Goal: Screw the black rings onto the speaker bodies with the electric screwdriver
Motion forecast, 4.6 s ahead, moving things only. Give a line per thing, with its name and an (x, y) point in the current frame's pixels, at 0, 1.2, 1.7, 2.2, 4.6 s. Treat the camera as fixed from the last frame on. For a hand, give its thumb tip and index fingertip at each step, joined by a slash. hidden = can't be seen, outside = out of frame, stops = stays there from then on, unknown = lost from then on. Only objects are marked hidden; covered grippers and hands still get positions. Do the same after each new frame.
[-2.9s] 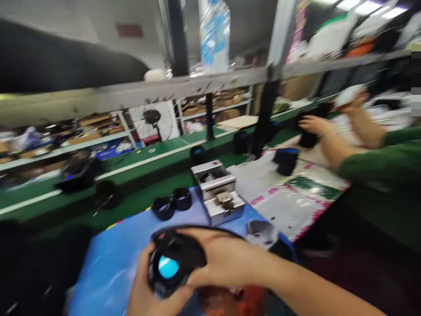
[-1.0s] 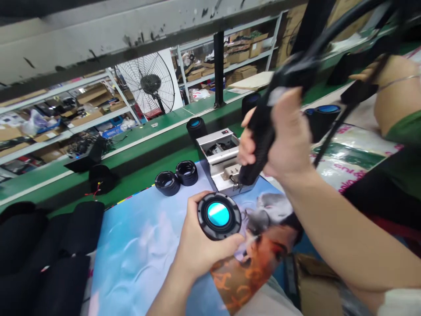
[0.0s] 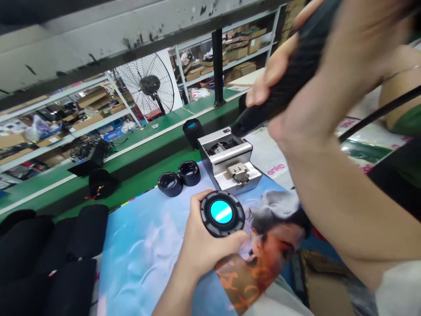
black electric screwdriver: hidden (314, 87) (295, 95) (283, 100) hidden

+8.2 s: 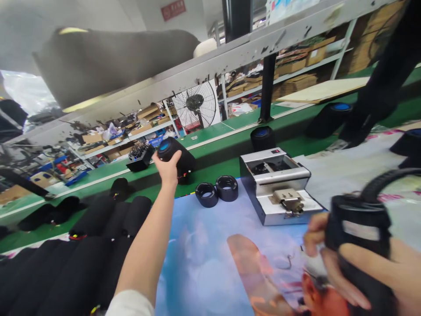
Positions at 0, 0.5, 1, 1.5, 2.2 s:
black electric screwdriver: hidden (244, 204) (221, 209) (220, 213) (254, 224)
black cylindrical speaker body: (175, 155) (169, 242) (165, 250) (158, 270) (187, 265)
black plastic ring: (207, 191) (207, 191) hidden hidden (221, 217)
black plastic ring: (208, 199) (208, 199) hidden hidden (222, 227)
left hand: (176, 151)/(163, 148) (190, 247)/(165, 225) (193, 257)/(168, 228) (187, 274)/(157, 240) (204, 285)/(168, 241)

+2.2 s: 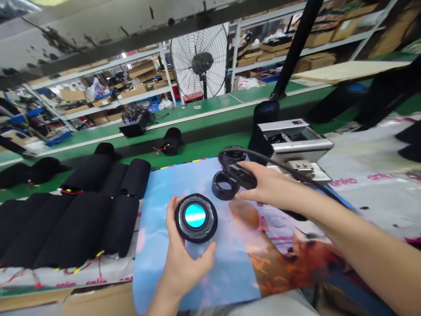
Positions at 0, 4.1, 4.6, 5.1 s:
black electric screwdriver: (263, 187) hidden hidden outside
black cylindrical speaker body: (196, 219) (283, 210) stops
black plastic ring: (225, 182) (282, 208) stops
left hand: (210, 236)/(174, 199) (315, 227)/(274, 182) (317, 230)/(275, 184) (324, 237)/(269, 183)

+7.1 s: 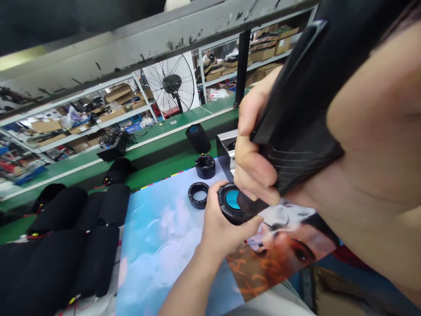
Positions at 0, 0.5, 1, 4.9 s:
black electric screwdriver: hidden hidden (338, 94) (276, 202)
black cylindrical speaker body: (235, 205) (229, 213) (237, 213) (149, 159)
black cylindrical speaker body: (197, 138) (197, 138) (197, 138) (169, 222)
black plastic ring: (235, 202) (230, 210) (241, 209) hidden
left hand: (259, 218)/(227, 183) (256, 219)/(234, 191) (271, 232)/(230, 189) (184, 228)/(152, 210)

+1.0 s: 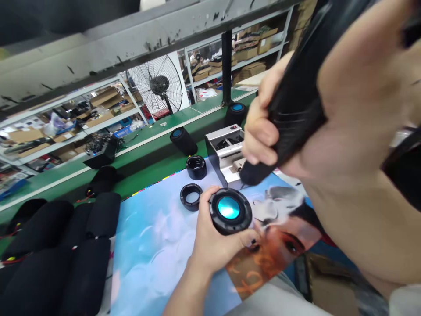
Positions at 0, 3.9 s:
black electric screwdriver: (299, 97) (263, 200)
black cylindrical speaker body: (230, 212) (139, 164)
black cylindrical speaker body: (183, 140) (158, 231)
left hand: (259, 231)/(220, 190) (177, 235)/(143, 219)
right hand: (294, 39)/(253, 113) (237, 194)/(238, 187)

